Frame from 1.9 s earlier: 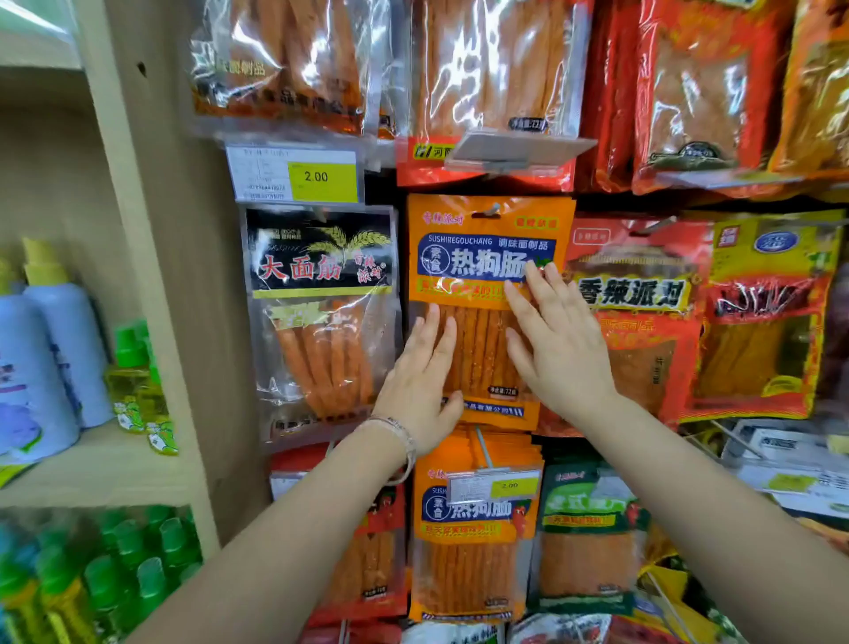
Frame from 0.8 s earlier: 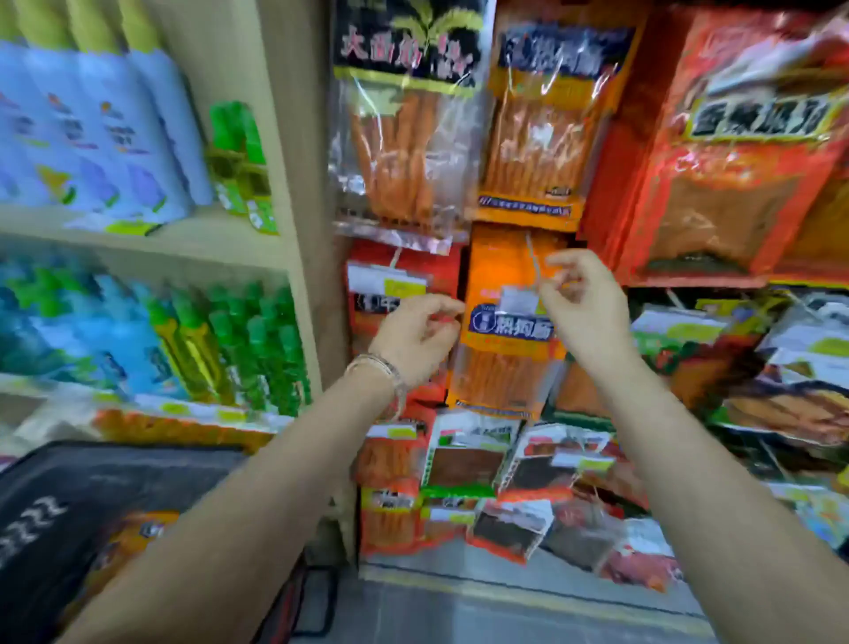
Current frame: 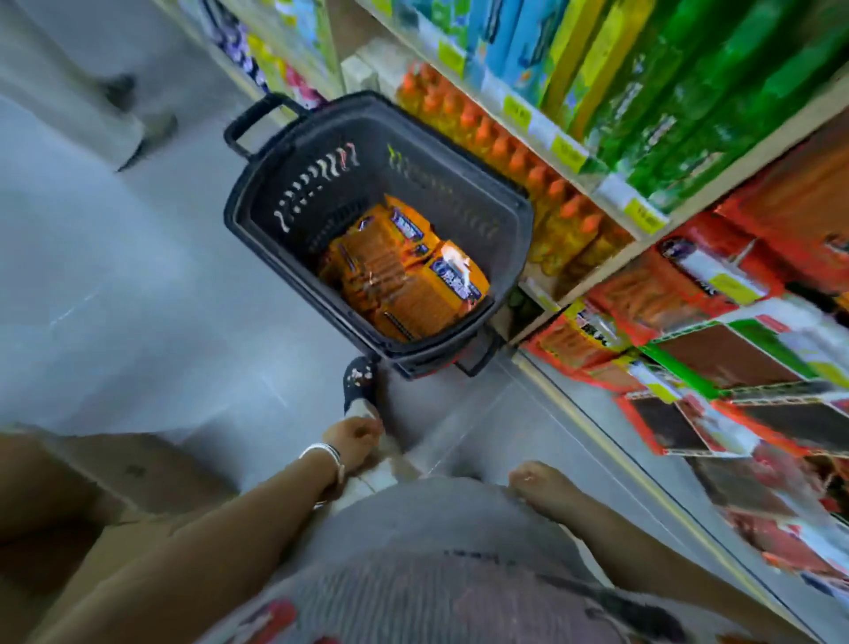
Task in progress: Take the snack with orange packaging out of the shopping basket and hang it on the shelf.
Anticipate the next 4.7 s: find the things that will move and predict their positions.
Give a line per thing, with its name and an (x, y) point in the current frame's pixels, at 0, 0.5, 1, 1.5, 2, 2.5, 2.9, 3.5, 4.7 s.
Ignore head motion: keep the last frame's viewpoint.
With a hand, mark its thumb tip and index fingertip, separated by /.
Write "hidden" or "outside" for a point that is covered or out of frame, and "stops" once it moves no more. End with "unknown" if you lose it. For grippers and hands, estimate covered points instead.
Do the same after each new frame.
orange snack packet: (435, 292) (435, 292) (435, 292) (437, 306) (381, 267) (367, 260) (365, 227) (397, 189) hidden
orange snack packet: hidden hidden hidden hidden (440, 251) (432, 293) (419, 274) (491, 222) hidden
left hand: (372, 436)/(385, 433) (324, 244)/(338, 243) (356, 239)/(362, 244) (353, 257)/(358, 261) (372, 260)/(366, 264) (354, 260)/(345, 259) (352, 245)/(352, 236) (384, 183)/(388, 197) unknown
right hand: (510, 479)/(522, 489) (420, 271)/(416, 272) (428, 277)/(434, 302) (425, 300)/(454, 328) (382, 249)/(398, 269) (422, 291)/(454, 323) (426, 283)/(442, 292) (505, 272)/(497, 275) unknown

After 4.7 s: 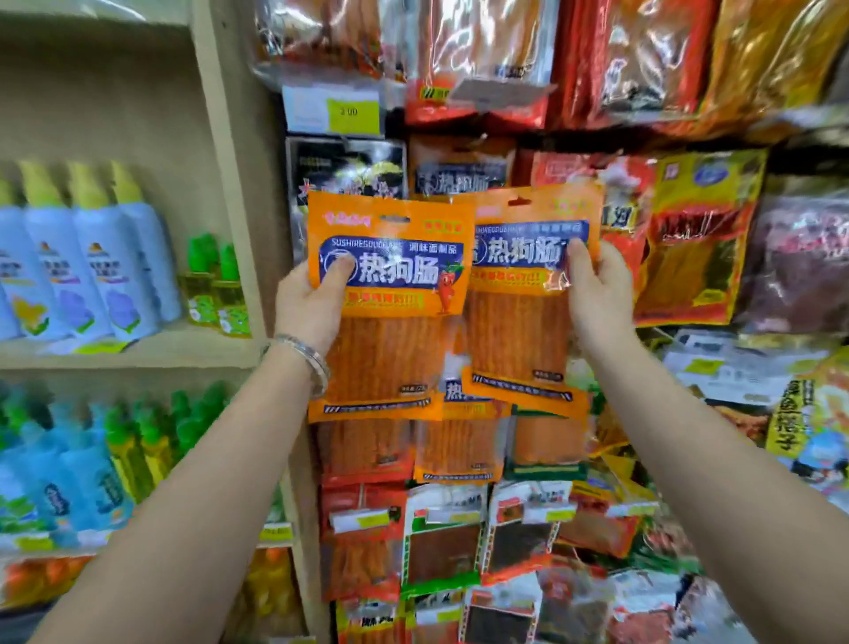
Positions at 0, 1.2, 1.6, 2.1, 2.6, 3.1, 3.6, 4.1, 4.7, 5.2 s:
orange snack packet: (385, 308) (427, 259) (495, 244) (490, 230) (474, 229) (461, 218) stops
orange snack packet: (531, 297) (504, 220) (463, 141) hidden hidden hidden hidden hidden hidden hidden
left hand: (349, 253)/(357, 274) (393, 201)/(397, 214) (452, 187)/(430, 113) (475, 177)/(445, 97) (461, 280)/(448, 220) (455, 265)/(439, 216) (437, 322)/(445, 304) outside outside outside
right hand: (575, 240)/(561, 261) (511, 189)/(520, 192) (531, 156)/(529, 168) (522, 150)/(525, 165) (496, 243)/(503, 206) (490, 230)/(483, 193) (477, 310)/(477, 296) outside outside outside

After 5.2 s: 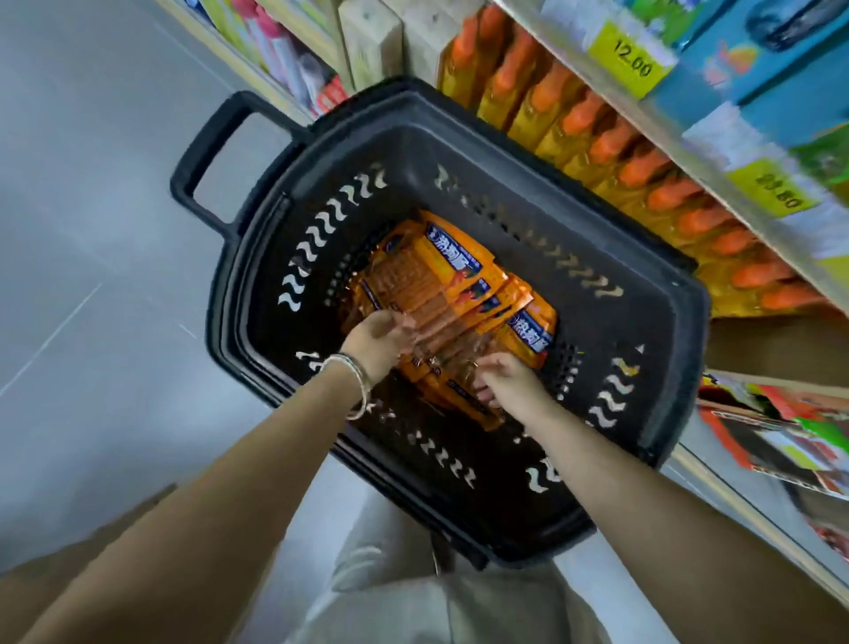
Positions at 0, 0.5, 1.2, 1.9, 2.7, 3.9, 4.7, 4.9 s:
orange snack packet: (501, 352) (496, 353) (460, 323) (397, 321) (430, 286) hidden hidden hidden
orange snack packet: hidden hidden (526, 310) (502, 341) (542, 346) hidden hidden hidden
left hand: (406, 326)/(414, 326) (403, 314)/(410, 315) (440, 309)/(421, 305) (390, 310)/(376, 313) (424, 320)/(416, 305) unknown
right hand: (479, 367)/(475, 363) (472, 320)/(478, 323) (494, 312)/(493, 317) (473, 304)/(474, 313) (541, 362)/(547, 366) unknown

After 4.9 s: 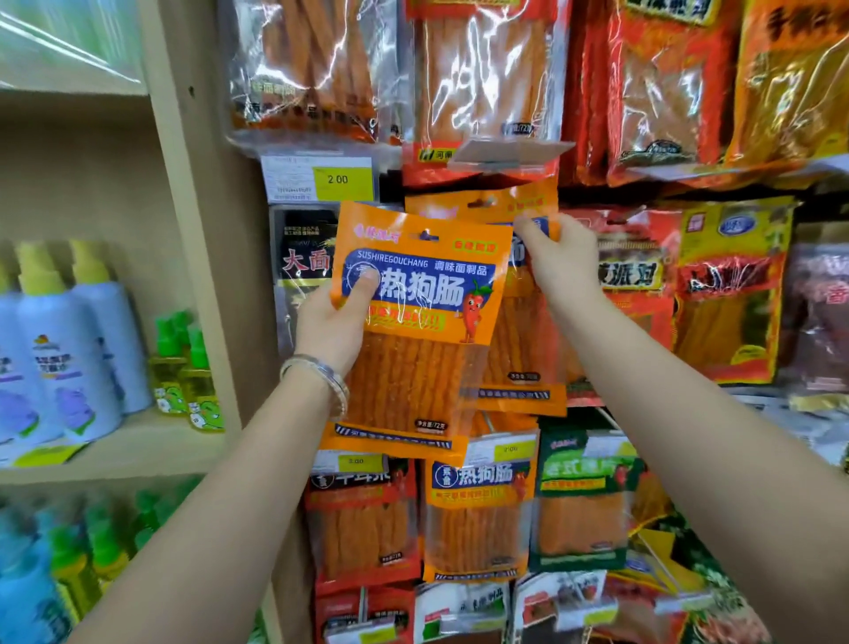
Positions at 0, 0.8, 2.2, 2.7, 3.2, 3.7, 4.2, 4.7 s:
orange snack packet: (414, 329) (475, 347) (472, 287) (467, 279) (467, 357) stops
orange snack packet: (513, 299) (485, 215) hidden hidden hidden hidden hidden hidden
left hand: (370, 266)/(374, 290) (445, 282)/(444, 293) (472, 346)/(453, 282) (481, 337)/(457, 295) outside unknown
right hand: (520, 217)/(517, 246) (539, 242)/(547, 259) (506, 317)/(502, 276) (501, 305)/(496, 273) outside outside outside outside

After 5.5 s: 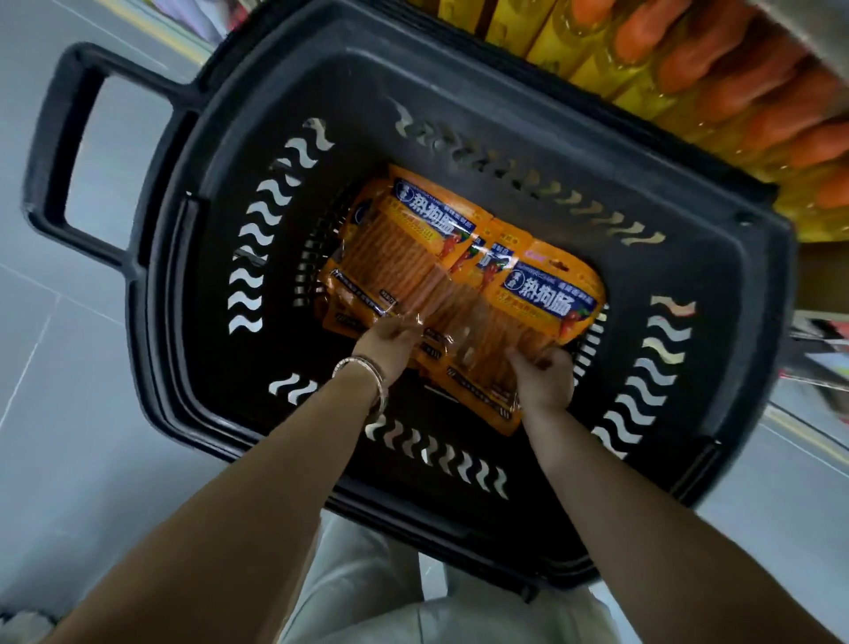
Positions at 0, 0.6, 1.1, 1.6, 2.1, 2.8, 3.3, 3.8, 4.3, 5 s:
orange snack packet: (517, 332) (394, 318) (376, 314) (484, 386) hidden hidden hidden hidden hidden hidden
orange snack packet: hidden (486, 299) (488, 310) (683, 408) hidden hidden hidden hidden hidden hidden
left hand: (417, 329)/(427, 331) (377, 317)/(378, 320) (372, 314)/(363, 304) (472, 385)/(459, 391) unknown
right hand: (509, 342)/(530, 345) (493, 301)/(495, 303) (491, 306)/(500, 303) (721, 445)/(681, 433) unknown

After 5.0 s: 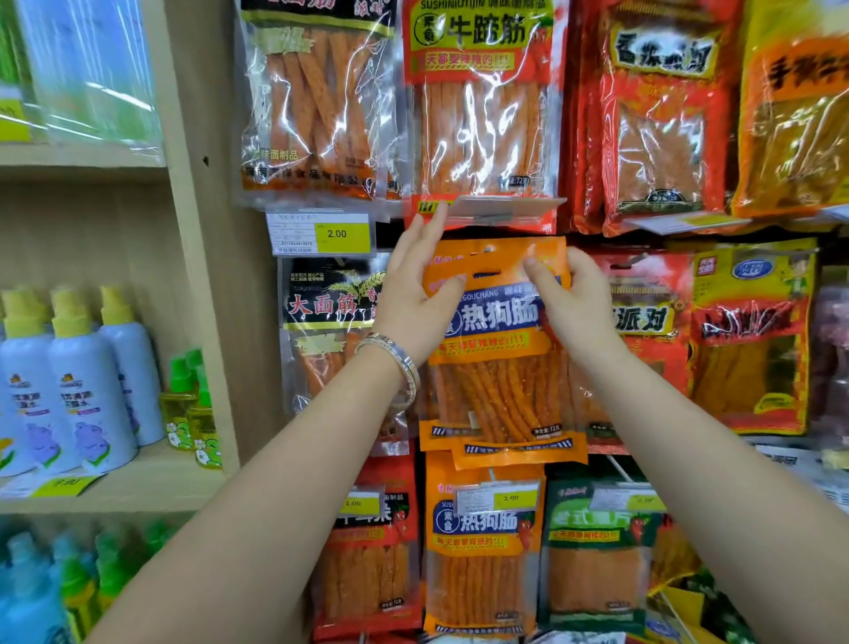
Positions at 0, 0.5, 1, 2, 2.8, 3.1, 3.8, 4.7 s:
orange snack packet: (501, 352) (503, 344) (482, 345) (461, 322) hidden hidden hidden hidden
left hand: (458, 271)/(442, 197) (453, 278)/(445, 200) (460, 392)/(454, 324) (466, 410)/(472, 378) outside outside outside outside
right hand: (530, 258)/(531, 274) (533, 245)/(541, 264) (511, 351)/(530, 305) (490, 391)/(492, 367) outside outside outside outside

